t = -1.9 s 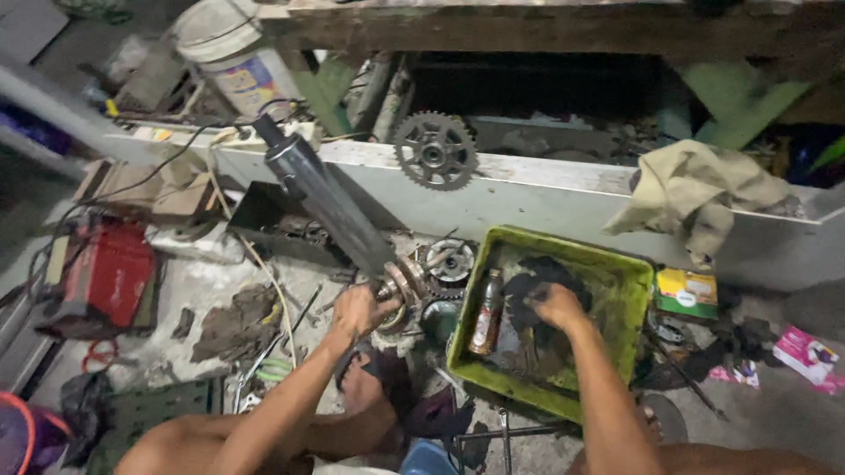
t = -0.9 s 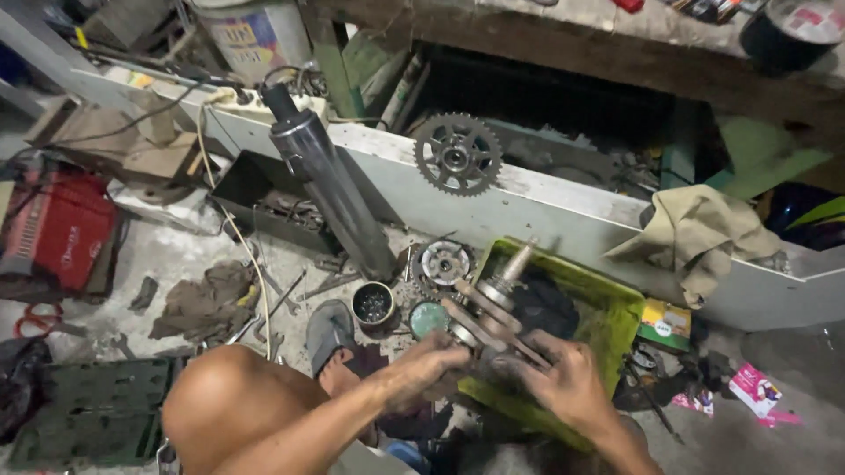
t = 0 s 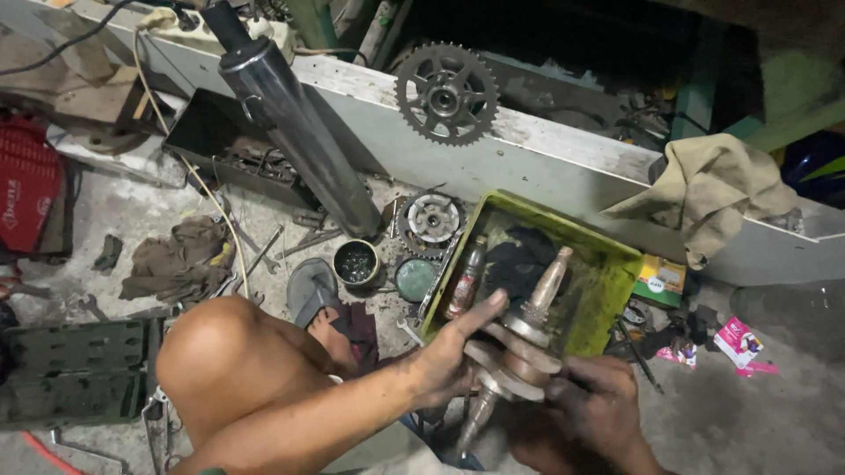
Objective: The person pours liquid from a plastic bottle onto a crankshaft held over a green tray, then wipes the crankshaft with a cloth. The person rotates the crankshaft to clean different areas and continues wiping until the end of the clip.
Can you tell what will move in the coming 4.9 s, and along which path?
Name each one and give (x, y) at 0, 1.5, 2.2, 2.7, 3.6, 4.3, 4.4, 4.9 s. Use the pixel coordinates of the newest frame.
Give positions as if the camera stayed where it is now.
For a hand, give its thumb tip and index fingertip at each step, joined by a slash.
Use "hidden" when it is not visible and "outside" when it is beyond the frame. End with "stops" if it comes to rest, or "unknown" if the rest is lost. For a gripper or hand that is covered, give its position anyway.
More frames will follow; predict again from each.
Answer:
metal crankshaft: (515, 354) (467, 324) (430, 263) (449, 255) (521, 278) (525, 282) (523, 279) (515, 280)
plastic bottle with red label and yellow cap: (466, 280) (466, 280) (466, 280) (507, 282) (690, 294) (656, 304) (655, 306) (683, 309)
left hand: (503, 294)/(551, 343) (406, 262)/(501, 288) (366, 213)/(446, 218) (380, 226)/(447, 216) (541, 306)/(520, 243) (548, 315)/(528, 251) (547, 310)/(525, 249) (536, 303)/(515, 251)
right hand: (547, 379)/(562, 398) (581, 343)/(585, 327) (502, 393)/(493, 385) (489, 275)/(526, 263) (665, 355)/(649, 272) (639, 343)/(614, 293) (584, 430)/(627, 294) (688, 360)/(653, 301)

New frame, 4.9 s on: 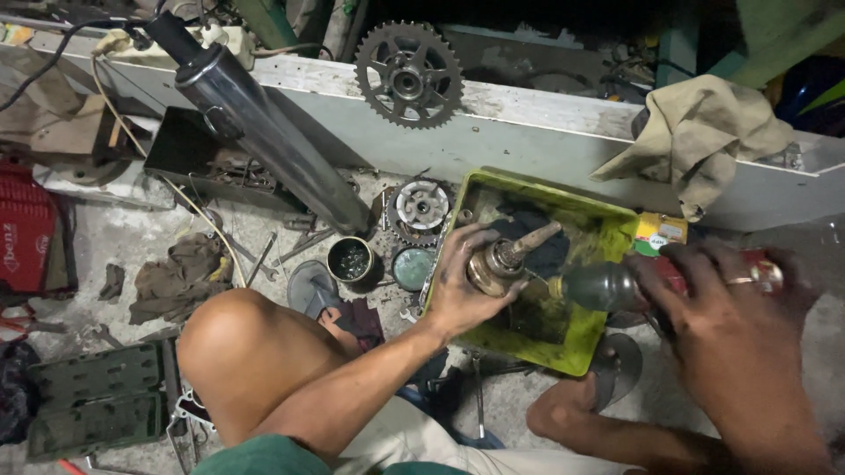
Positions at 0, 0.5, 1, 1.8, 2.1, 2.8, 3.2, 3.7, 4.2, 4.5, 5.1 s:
metal crankshaft: (496, 265) (501, 270) (494, 261) (491, 262) (488, 258) (483, 253) (482, 249) (486, 253) (483, 251) (478, 244) (482, 251)
plastic bottle with red label and yellow cap: (654, 282) (636, 296) (680, 283) (641, 285) (638, 283) (636, 280) (607, 291) (642, 273) (639, 280) (639, 281) (633, 288)
left hand: (521, 286)/(492, 235) (527, 292)/(497, 237) (508, 273)/(489, 229) (483, 230)/(505, 234) (476, 235)/(488, 239) (461, 232)/(506, 244) stops
right hand: (682, 327)/(639, 270) (569, 414)/(610, 281) (670, 311)/(653, 261) (632, 311)/(615, 265) (649, 319)/(619, 269) (630, 305)/(616, 258) (603, 309)/(583, 275) (646, 294)/(623, 257) (639, 311)/(622, 265) (639, 304)/(619, 262) (640, 321)/(616, 272)

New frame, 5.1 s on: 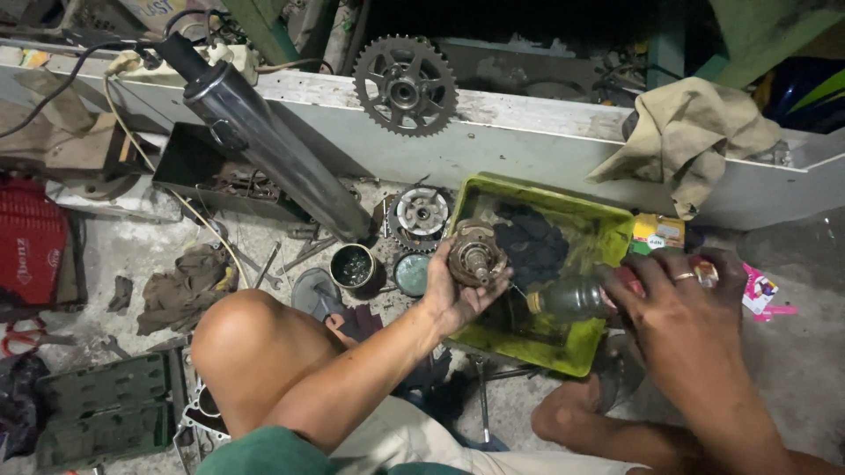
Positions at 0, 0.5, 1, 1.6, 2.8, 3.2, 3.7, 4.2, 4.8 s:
metal crankshaft: (475, 259) (484, 264) (480, 269) (490, 267) (489, 271) (483, 272) (493, 287) (483, 280) (481, 274)
plastic bottle with red label and yellow cap: (618, 290) (643, 282) (637, 286) (652, 292) (636, 289) (618, 295) (631, 286) (626, 298) (606, 298)
left hand: (453, 238)/(498, 250) (473, 248)/(479, 246) (497, 276)/(482, 249) (501, 288)/(485, 247) (488, 283)/(481, 253) (471, 247)/(488, 247) (480, 253)/(494, 264) (463, 243)/(499, 260) (452, 240)/(506, 262)
right hand: (630, 323)/(604, 275) (645, 305)/(629, 268) (650, 322)/(621, 272) (648, 302)/(638, 273) (643, 312)/(620, 272) (637, 322)/(599, 276) (640, 309)/(613, 268) (627, 310)/(615, 286) (625, 335)/(595, 282)

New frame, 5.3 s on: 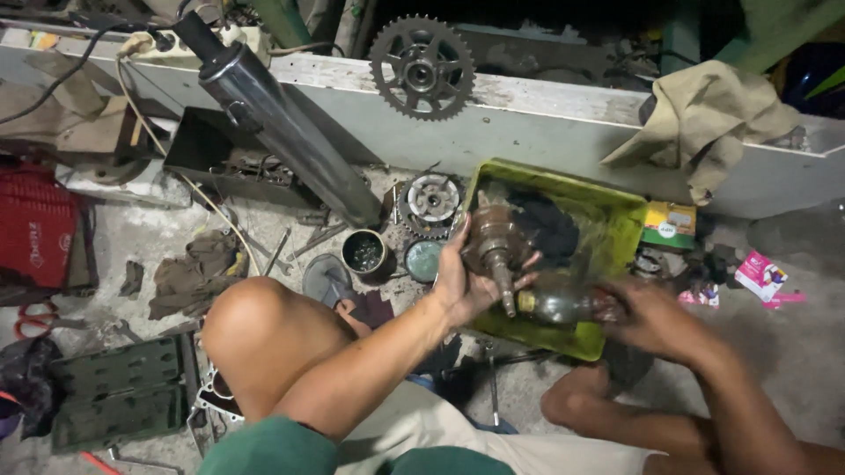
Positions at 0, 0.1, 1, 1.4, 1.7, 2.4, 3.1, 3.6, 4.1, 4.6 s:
metal crankshaft: (495, 247) (502, 227) (506, 219) (502, 214) (502, 229) (504, 224) (510, 200) (518, 207) (527, 225) (505, 216)
plastic bottle with red label and yellow cap: (584, 303) (551, 309) (440, 317) (447, 341) stops
pink and dark grey cloth: (374, 309) (374, 309) (374, 309) (374, 309) (374, 309) (593, 274) (526, 223) (542, 217) (527, 210) (567, 233)
left hand: (463, 215)/(521, 231) (475, 196)/(507, 215) (486, 181)/(514, 204) (483, 175)/(509, 199) (482, 187)/(509, 209) (487, 189)/(506, 196) (518, 188)/(528, 193) (516, 176)/(517, 180) (513, 191)/(532, 198) (487, 191)/(509, 199)
right hand: (601, 327)/(592, 291) (563, 342)/(562, 283) (462, 348)/(465, 325) (446, 341)/(452, 333) (428, 338)/(434, 334) (630, 257)/(649, 277) (537, 229)/(555, 208) (557, 221)/(563, 200) (539, 210)/(564, 218) (570, 223)/(581, 213)

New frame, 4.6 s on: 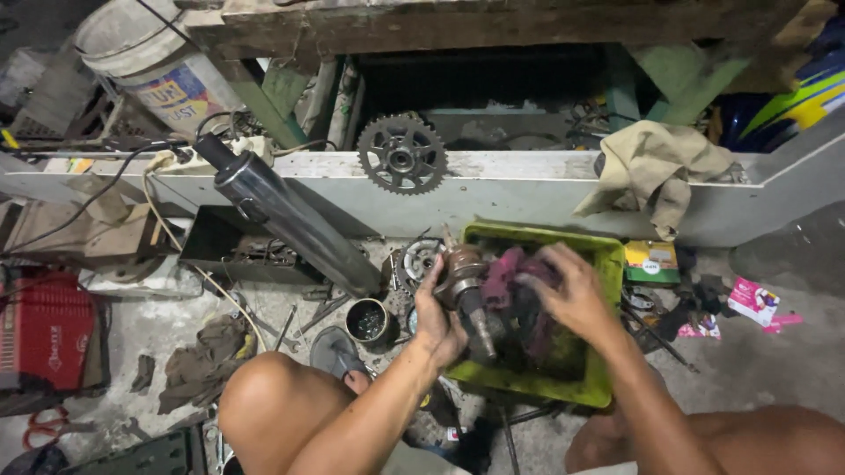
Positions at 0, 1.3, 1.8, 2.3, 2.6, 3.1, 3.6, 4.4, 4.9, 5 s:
metal crankshaft: (463, 281) (471, 290) (459, 279) (464, 290) (466, 292) (459, 304) (436, 292) (451, 297) (458, 302) (464, 301)
pink and dark grey cloth: (519, 290) (521, 279) (482, 315) (486, 298) (452, 296) (447, 314) (451, 317) (457, 296) (459, 311) (470, 304)
left hand: (443, 262)/(466, 266) (469, 279)/(455, 264) (476, 295)/(456, 278) (473, 331)/(451, 294) (497, 314)/(472, 286) (486, 341)/(468, 292) (441, 299)/(441, 291) (481, 342)/(462, 261) (464, 321)/(464, 272) (468, 341)/(469, 283)
right hand: (523, 281)/(531, 270) (526, 300)/(518, 300) (514, 308)/(471, 258) (504, 293)/(517, 271) (471, 297)/(487, 299) (469, 316)/(472, 304) (493, 319)/(482, 298) (478, 294)/(472, 269) (470, 305)/(473, 294) (483, 292)/(480, 285)

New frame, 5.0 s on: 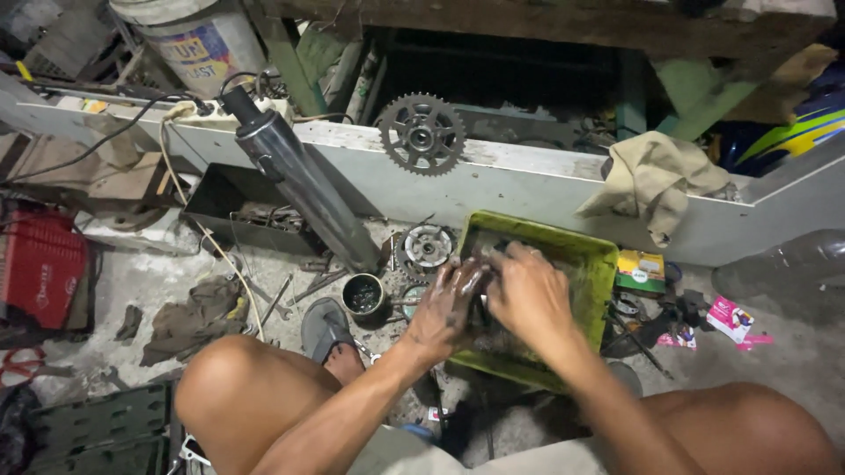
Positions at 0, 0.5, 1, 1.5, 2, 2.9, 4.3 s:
metal crankshaft: (473, 293) (484, 307) (446, 266) (460, 270) (466, 282) (479, 304) (462, 279)
pink and dark grey cloth: (486, 293) (518, 303) (544, 287) (511, 276) (528, 262) (591, 260) (471, 279)
left hand: (472, 333)/(480, 275) (475, 332)/(491, 302) (477, 287)/(422, 234) (477, 304)/(433, 256) (499, 307)/(474, 270) (484, 331)/(471, 291) (445, 251)/(456, 269)
right hand: (494, 285)/(491, 279) (514, 274)/(505, 266) (554, 268)/(554, 247) (499, 296)/(494, 279) (528, 298)/(533, 251) (606, 248)/(602, 253) (500, 280)/(499, 273)

